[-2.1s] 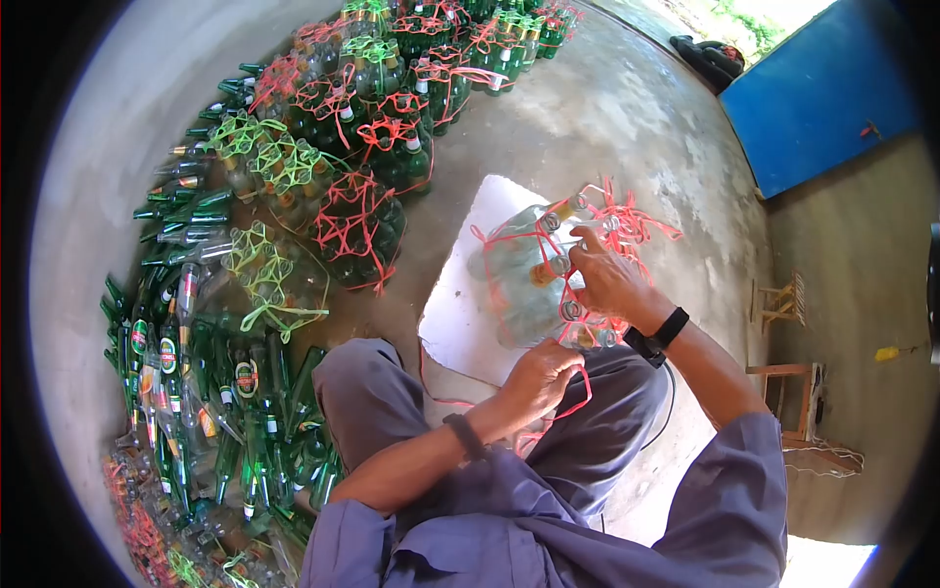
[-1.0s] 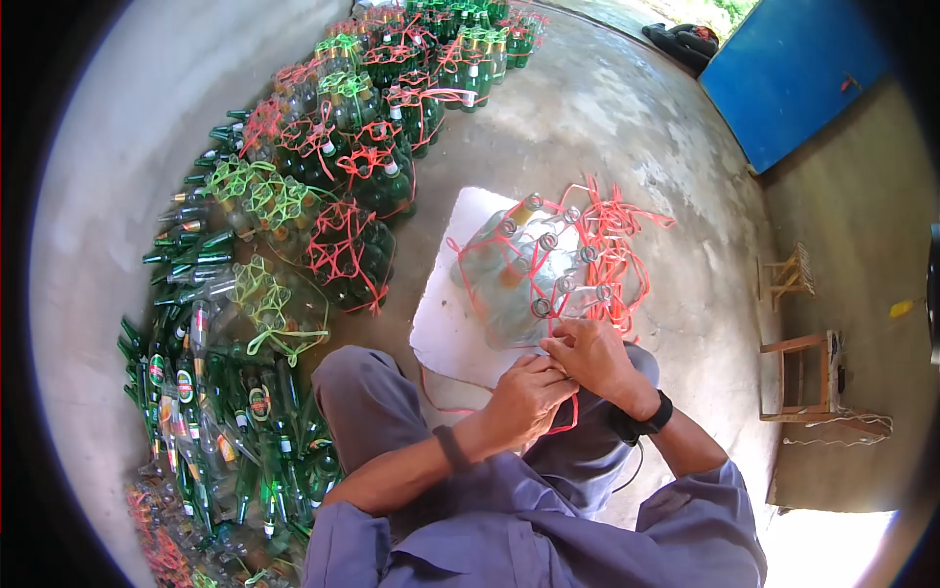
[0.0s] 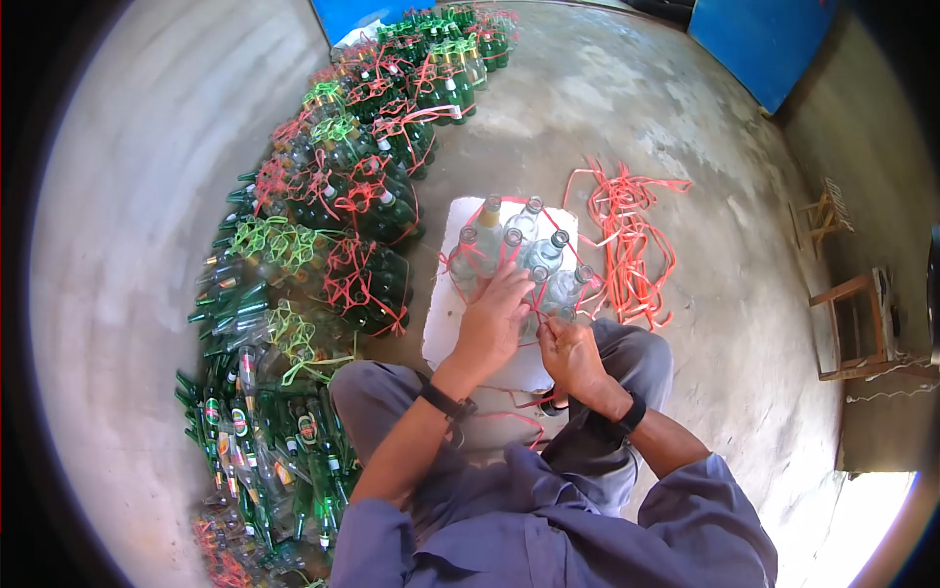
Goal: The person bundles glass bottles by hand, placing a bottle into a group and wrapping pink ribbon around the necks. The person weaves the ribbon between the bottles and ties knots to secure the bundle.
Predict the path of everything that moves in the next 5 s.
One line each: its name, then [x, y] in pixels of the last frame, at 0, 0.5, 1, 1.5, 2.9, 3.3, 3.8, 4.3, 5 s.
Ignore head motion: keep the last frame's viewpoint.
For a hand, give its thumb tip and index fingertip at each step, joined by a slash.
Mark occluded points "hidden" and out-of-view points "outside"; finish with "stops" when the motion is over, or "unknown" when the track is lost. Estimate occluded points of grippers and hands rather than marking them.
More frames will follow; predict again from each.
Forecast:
pink tying ribbon: [540, 319] [550, 312] [576, 300] [574, 300] [559, 298] [557, 294] [562, 297] [582, 301] [593, 297]
left hand: [523, 308]/[532, 284] [522, 311]/[525, 278] [524, 309]/[527, 282] [525, 312]/[531, 288] [533, 292]/[544, 283] [528, 271]/[535, 264] [527, 266]/[539, 264] [582, 316]/[578, 274] [576, 316]/[570, 277]
right hand: [541, 328]/[547, 337] [559, 322]/[568, 325] [582, 300]/[590, 305] [579, 303]/[573, 306] [566, 301]/[569, 310] [565, 303]/[565, 309] [569, 304]/[567, 309] [588, 305]/[590, 313] [602, 299]/[613, 310]

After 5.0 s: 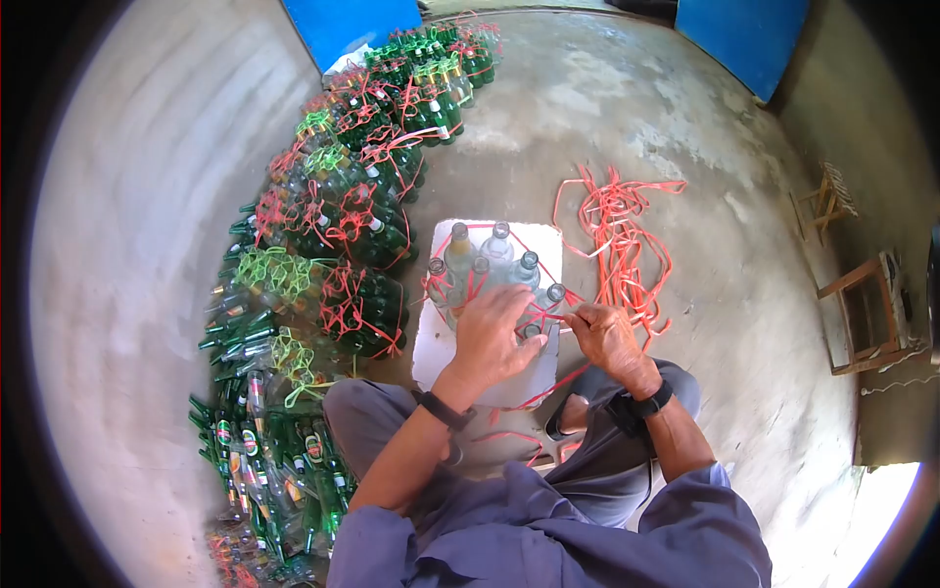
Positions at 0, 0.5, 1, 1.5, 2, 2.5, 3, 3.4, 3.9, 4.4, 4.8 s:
pink tying ribbon: [561, 316] [550, 273] [541, 270] [540, 278] [540, 277] [532, 279] [526, 283] [530, 280] [548, 278] [553, 275] [558, 265]
left hand: [540, 338]/[530, 299] [541, 335]/[530, 298] [540, 330]/[531, 298] [546, 304]/[532, 301] [539, 297]/[535, 295] [516, 291]/[516, 290] [495, 307]/[494, 304] [495, 309]/[495, 304] [498, 318]/[494, 300] [502, 318]/[498, 292] [525, 310]/[524, 284]
right hand: [570, 318]/[584, 328] [560, 267]/[569, 266] [540, 272]/[537, 277] [535, 287]/[533, 285] [540, 294]/[549, 288] [532, 287]/[535, 287] [532, 287]/[538, 286] [537, 277]/[543, 275] [557, 269]/[566, 270] [560, 256]/[571, 258] [565, 235]/[575, 243]

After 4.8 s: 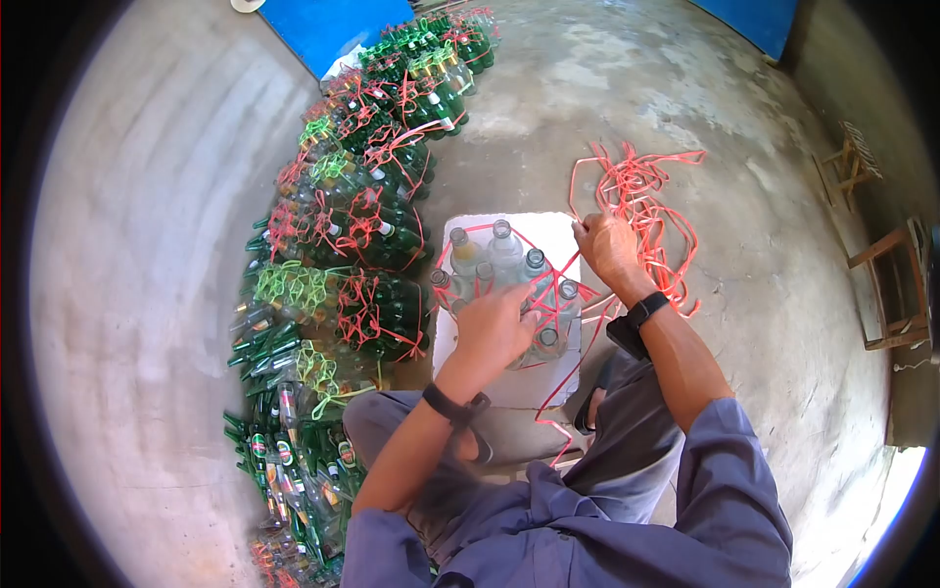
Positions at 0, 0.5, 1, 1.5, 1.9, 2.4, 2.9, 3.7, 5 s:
pink tying ribbon: [570, 260] [560, 249] [551, 243] [558, 243] [562, 248] [571, 257] [564, 261] [547, 275] [544, 279]
left hand: [534, 316]/[531, 288] [537, 314]/[527, 280] [536, 316]/[526, 286] [537, 317]/[525, 285] [533, 315]/[524, 288] [533, 315]/[524, 288] [535, 313]/[524, 288] [527, 297]/[531, 282] [513, 302]/[515, 293]
right hand: [575, 227]/[587, 235] [552, 206]/[560, 213] [532, 200]/[544, 216] [550, 210]/[553, 222] [564, 232]/[560, 225] [580, 251]/[588, 253] [571, 250]/[580, 256] [558, 265]/[568, 269] [558, 271]/[558, 269]

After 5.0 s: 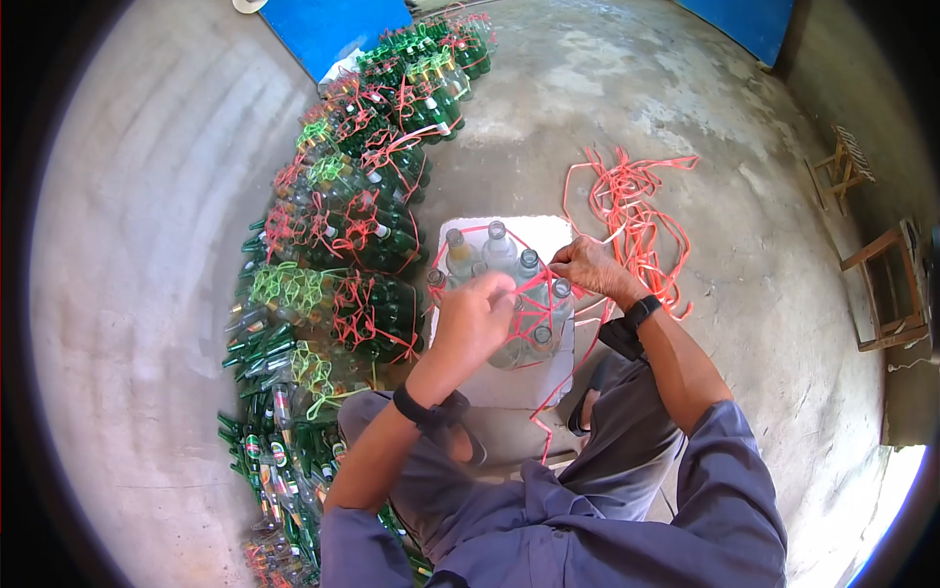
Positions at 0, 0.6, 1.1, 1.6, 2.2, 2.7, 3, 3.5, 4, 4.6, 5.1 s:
bundle of clear glass bottles: [499, 293] [499, 293] [499, 293] [499, 293] [499, 293] [499, 295] [503, 295] [505, 294] [478, 294] [467, 292] [445, 305]
pink tying ribbon: [538, 278] [532, 273] [542, 273] [546, 271] [553, 259] [555, 259] [565, 267] [573, 275] [533, 319] [516, 326] [527, 325]
left hand: [508, 300]/[509, 291] [501, 286]/[507, 282] [520, 284]/[524, 280] [481, 343]/[481, 328] [471, 352]/[454, 327] [498, 369]/[456, 334] [507, 375]/[455, 339] [476, 346]/[469, 341] [426, 304]/[436, 302] [407, 311]/[422, 313] [466, 361]/[450, 344]
right hand: [551, 271]/[552, 269] [551, 272]/[548, 271] [557, 282]/[539, 275] [548, 268]/[539, 268] [556, 244]/[551, 251] [554, 252]/[548, 248] [551, 260]/[547, 261] [548, 262]/[541, 261] [531, 303]/[529, 304] [526, 323]/[524, 306] [544, 328]/[539, 313]

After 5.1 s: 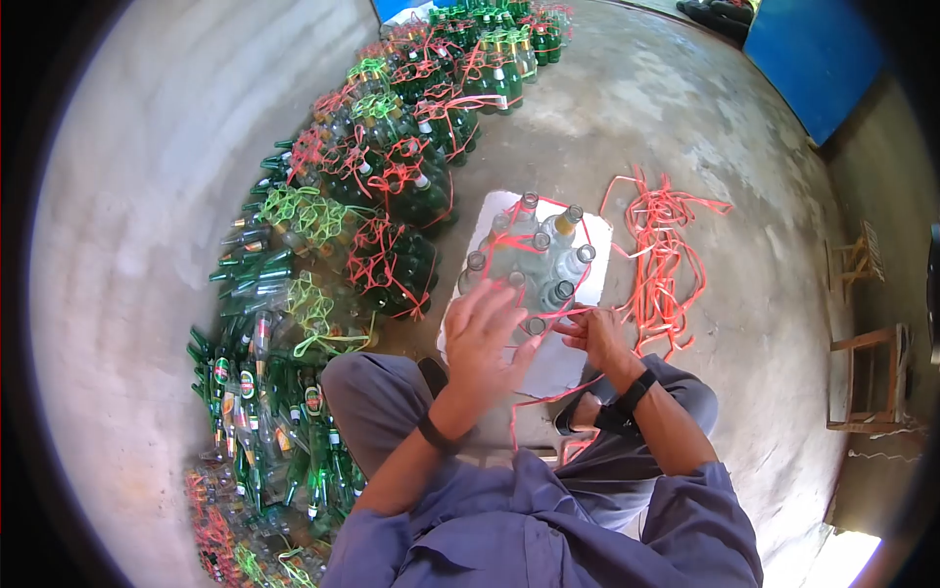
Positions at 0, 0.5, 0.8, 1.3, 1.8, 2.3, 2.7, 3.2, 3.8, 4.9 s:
bundle of clear glass bottles: [526, 269] [534, 270] [536, 271] [536, 272] [537, 272] [543, 269] [541, 268] [547, 274] stops
pink tying ribbon: [561, 313] [566, 313] [575, 317] [575, 305] [568, 312] [556, 312] [556, 315] [551, 312] [538, 298] [548, 299]
left hand: [525, 332]/[518, 311] [552, 332]/[546, 314] [550, 328]/[547, 316] [551, 330]/[546, 313] [550, 332]/[546, 307] [554, 324]/[551, 310] [556, 323]/[548, 315] [547, 311]/[546, 307] [501, 281]/[503, 274] [502, 270]/[504, 269]
right hand: [580, 320]/[573, 305] [589, 321]/[572, 319] [594, 330]/[585, 322] [584, 309]/[579, 319] [574, 311]/[576, 318] [549, 309]/[554, 323] [541, 316]/[555, 332] [544, 314]/[552, 330] [560, 306]/[564, 322] [570, 312]/[578, 329]

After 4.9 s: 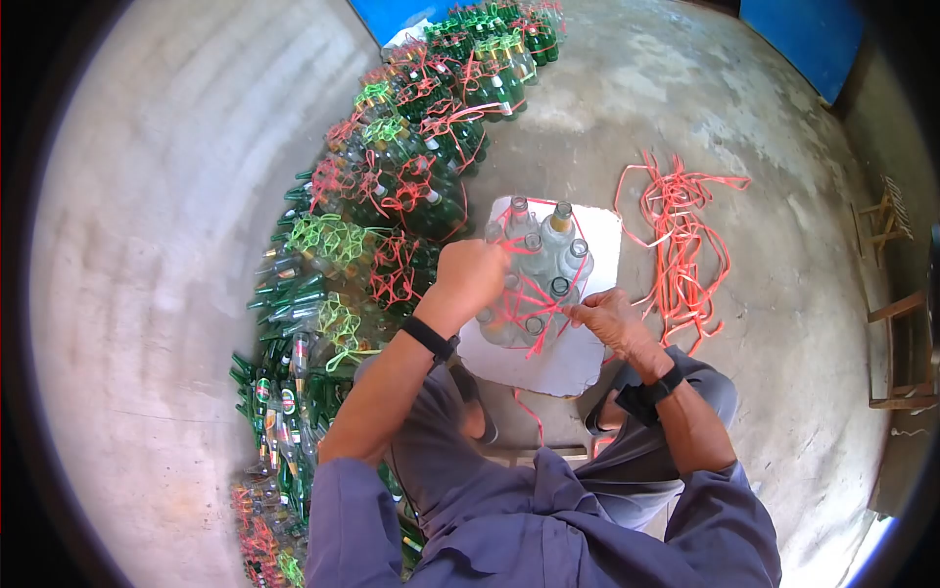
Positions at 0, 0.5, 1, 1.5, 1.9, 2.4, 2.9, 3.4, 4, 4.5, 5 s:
pink tying ribbon: [543, 297] [559, 305] [571, 311] [578, 311] [545, 271] [576, 270] [579, 270] [571, 274] [565, 270] [556, 267] [543, 256]
left hand: [495, 273]/[498, 273] [506, 274]/[505, 263] [546, 331]/[550, 280] [540, 328]/[540, 271] [541, 325]/[529, 264] [542, 323]/[532, 264] [550, 307]/[551, 266] [558, 298]/[559, 269] [543, 281]/[548, 260] [519, 261]/[521, 254] [502, 244]/[502, 240]
right hand: [566, 308]/[577, 324] [586, 309]/[598, 321] [590, 322]/[606, 331] [598, 327]/[616, 331] [555, 263]/[564, 265] [584, 268]/[591, 278] [576, 275]/[580, 284] [589, 295]/[588, 291] [574, 280]/[585, 294] [579, 277]/[591, 286] [568, 263]/[579, 269]

